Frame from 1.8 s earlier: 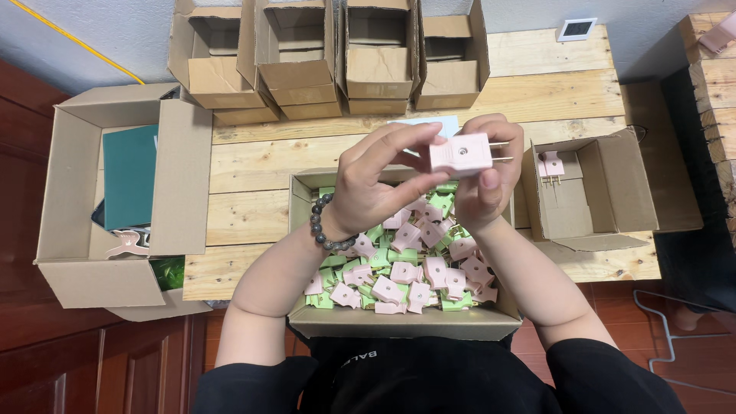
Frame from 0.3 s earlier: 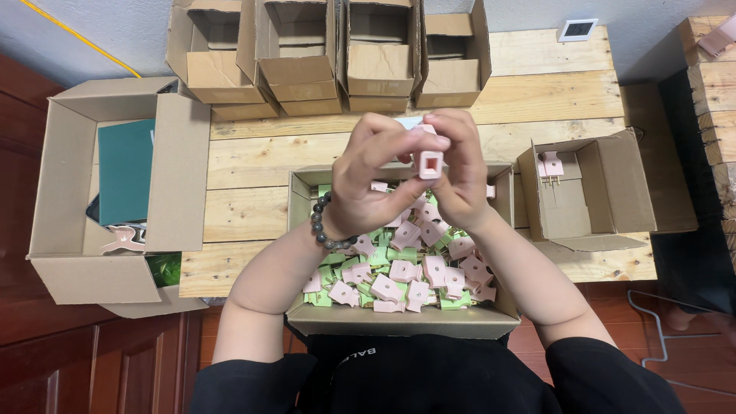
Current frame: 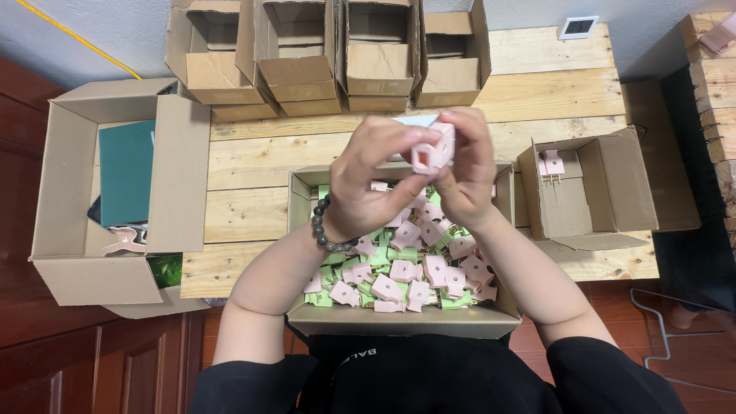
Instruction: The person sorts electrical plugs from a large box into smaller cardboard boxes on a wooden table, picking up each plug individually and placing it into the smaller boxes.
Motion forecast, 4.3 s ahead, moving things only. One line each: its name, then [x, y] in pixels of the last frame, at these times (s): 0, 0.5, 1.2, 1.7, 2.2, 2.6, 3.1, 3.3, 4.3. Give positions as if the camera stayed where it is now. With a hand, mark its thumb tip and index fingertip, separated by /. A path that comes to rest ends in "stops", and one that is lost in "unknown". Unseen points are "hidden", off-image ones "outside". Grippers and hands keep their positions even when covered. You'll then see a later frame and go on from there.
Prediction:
pink two-pin plug: [432, 149] [447, 140] hidden hidden hidden [434, 108] hidden hidden [471, 166]
left hand: [436, 171]/[425, 134] [430, 150]/[426, 101] [401, 114]/[404, 120] [407, 106]/[416, 117] [410, 127]/[408, 120] [432, 107]/[440, 102] [449, 107]/[452, 116] [449, 107]/[455, 116] [461, 186]/[466, 137]
right hand: [440, 173]/[441, 113] [457, 165]/[470, 119] [428, 141]/[431, 146] [410, 186]/[431, 164] [411, 184]/[450, 162] [416, 191]/[454, 160] [422, 186]/[441, 163] [422, 184]/[455, 171] [467, 182]/[478, 152]

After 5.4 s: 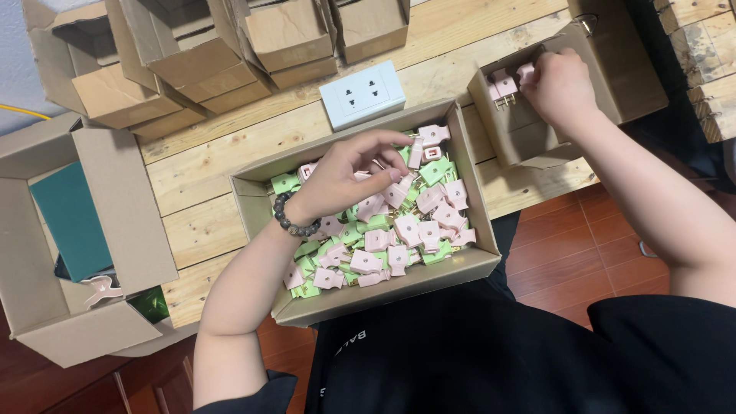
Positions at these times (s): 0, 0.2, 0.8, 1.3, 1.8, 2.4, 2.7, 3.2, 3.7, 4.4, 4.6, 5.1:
pink two-pin plug: [527, 75] [523, 76] [517, 71] [504, 76] stops
pink two-pin plug: [416, 152] [416, 152] [416, 152] [399, 147] [379, 140] [374, 162] [379, 144] [373, 131] [363, 117] [357, 116] [352, 112] [348, 118]
left hand: [399, 171]/[411, 140] [403, 173]/[416, 153] [398, 168]/[411, 153] [382, 156]/[393, 142] [344, 163]/[349, 129] [347, 184]/[326, 136] [345, 163]/[331, 117] [358, 166]/[328, 115] [345, 137]/[319, 101] [351, 146]/[344, 133] [343, 140]/[335, 117] [335, 123]/[333, 118]
right hand: [519, 75]/[535, 80] [526, 71]/[540, 83] [527, 92]/[521, 73] [432, 145]/[417, 144] [401, 150]/[387, 137] [445, 142]/[386, 119] [432, 138]/[391, 112] [418, 122]/[363, 115] [402, 95]/[337, 96] [346, 123]/[325, 117] [336, 127]/[322, 110] [354, 117]/[354, 88]

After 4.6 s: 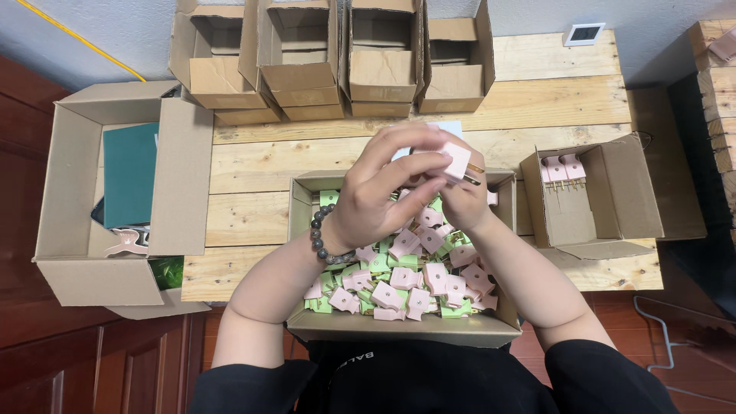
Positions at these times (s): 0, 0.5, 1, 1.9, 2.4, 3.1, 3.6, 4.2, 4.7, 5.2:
pink two-pin plug: [452, 160] [449, 165] [451, 161] [445, 153] [446, 153] [439, 149] [432, 163] [445, 168] [438, 174] [448, 161]
left hand: [446, 182]/[449, 162] [437, 166]/[443, 162] [430, 165]/[437, 160] [422, 159]/[421, 124] [430, 180]/[410, 125] [414, 156]/[408, 112] [441, 184]/[433, 138] [441, 185]/[439, 144] [435, 184]/[424, 142] [435, 177]/[434, 144]
right hand: [426, 168]/[414, 149] [455, 166]/[453, 140] [452, 200]/[468, 138] [449, 180]/[472, 132] [465, 183]/[461, 137] [437, 176]/[466, 136] [448, 180]/[452, 129] [467, 200]/[467, 135] [462, 187]/[462, 145] [475, 171]/[485, 138]

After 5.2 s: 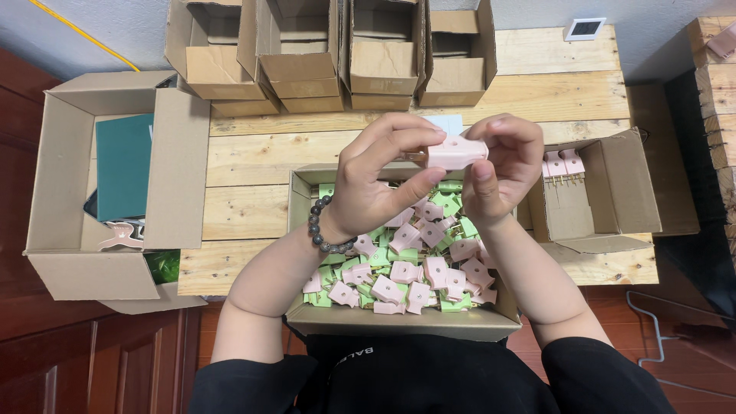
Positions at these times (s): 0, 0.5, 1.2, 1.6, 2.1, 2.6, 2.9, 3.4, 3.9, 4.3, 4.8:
pink two-pin plug: [455, 153] [442, 140] [450, 139] [436, 137] [440, 137] [434, 137] [438, 140] [442, 156] [432, 131] [430, 102] hidden
left hand: [443, 169]/[442, 135] [428, 147]/[432, 111] [442, 163]/[441, 111] [418, 142]/[415, 124] [426, 156]/[418, 119] [415, 145]/[424, 105] [424, 157]/[420, 117] [443, 172]/[439, 134] [443, 159]/[432, 106] [442, 115]/[433, 83] [419, 129]/[406, 108]
right hand: [481, 163]/[491, 130] [458, 161]/[478, 138] [457, 163]/[483, 137] [458, 159]/[473, 138] [462, 151]/[492, 113] [447, 154]/[481, 127] [446, 148]/[472, 113] [424, 160]/[440, 124] [428, 152]/[431, 118] [419, 195]/[435, 160] [444, 184]/[447, 153]

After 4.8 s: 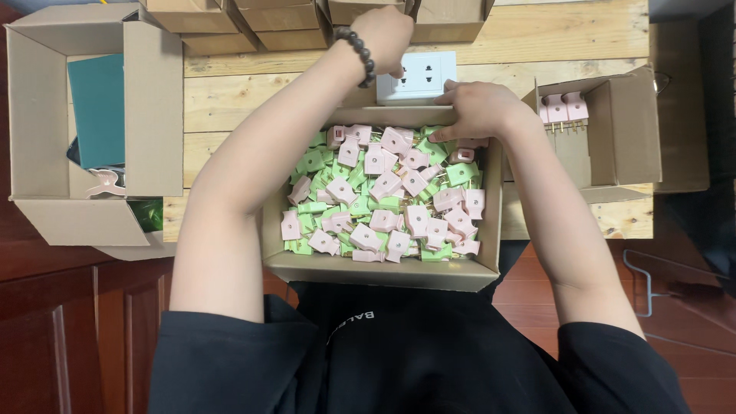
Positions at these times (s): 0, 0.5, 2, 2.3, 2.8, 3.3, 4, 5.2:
pink two-pin plug: hidden hidden hidden hidden hidden [458, 38] [563, 145] [555, 182]
left hand: [405, 80]/[392, 54] [409, 51]/[413, 64] [434, 58]/[448, 53] [434, 60]/[436, 72] [435, 76]/[439, 65] [455, 64]/[448, 40] [429, 150]/[444, 106] [416, 116]/[422, 104]
right hand: [429, 142]/[436, 108] [436, 133]/[442, 107] [435, 140]/[454, 110] [437, 140]/[448, 105] [438, 135]/[452, 111] [440, 135]/[456, 96] [535, 160]/[542, 131] [554, 185]/[547, 166]

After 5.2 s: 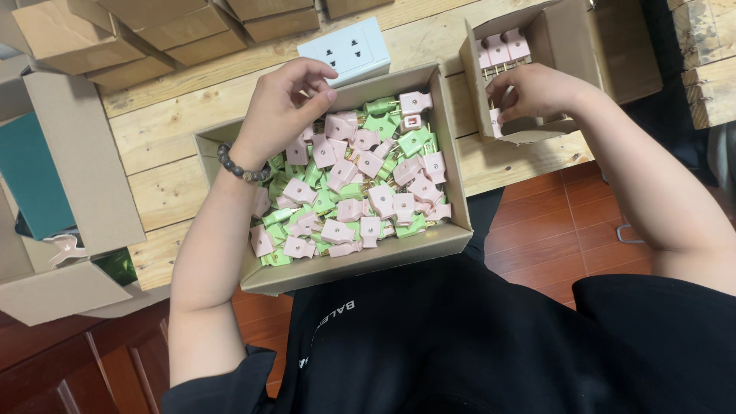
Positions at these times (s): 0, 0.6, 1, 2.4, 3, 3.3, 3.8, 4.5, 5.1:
pink two-pin plug: [496, 121] [480, 124] stops
pink two-pin plug: [415, 102] [415, 102] [399, 111] [354, 89] [354, 86] [334, 61] [326, 74] [315, 85] [324, 54]
left hand: [333, 91]/[335, 78] [331, 100]/[337, 89] [332, 105]/[338, 96] [335, 120]/[308, 61] [337, 110]/[310, 60] [313, 87]/[282, 29] [324, 87]/[290, 26] [318, 118]/[292, 82] [296, 75]/[273, 18]
right hand: [500, 123]/[490, 106] [461, 90]/[462, 85] [406, 127]/[391, 118] [411, 56]/[328, 62] [399, 45]/[315, 34] [389, 43]/[303, 32] [389, 77]/[286, 50] [374, 66]/[322, 60] [407, 75]/[338, 20]

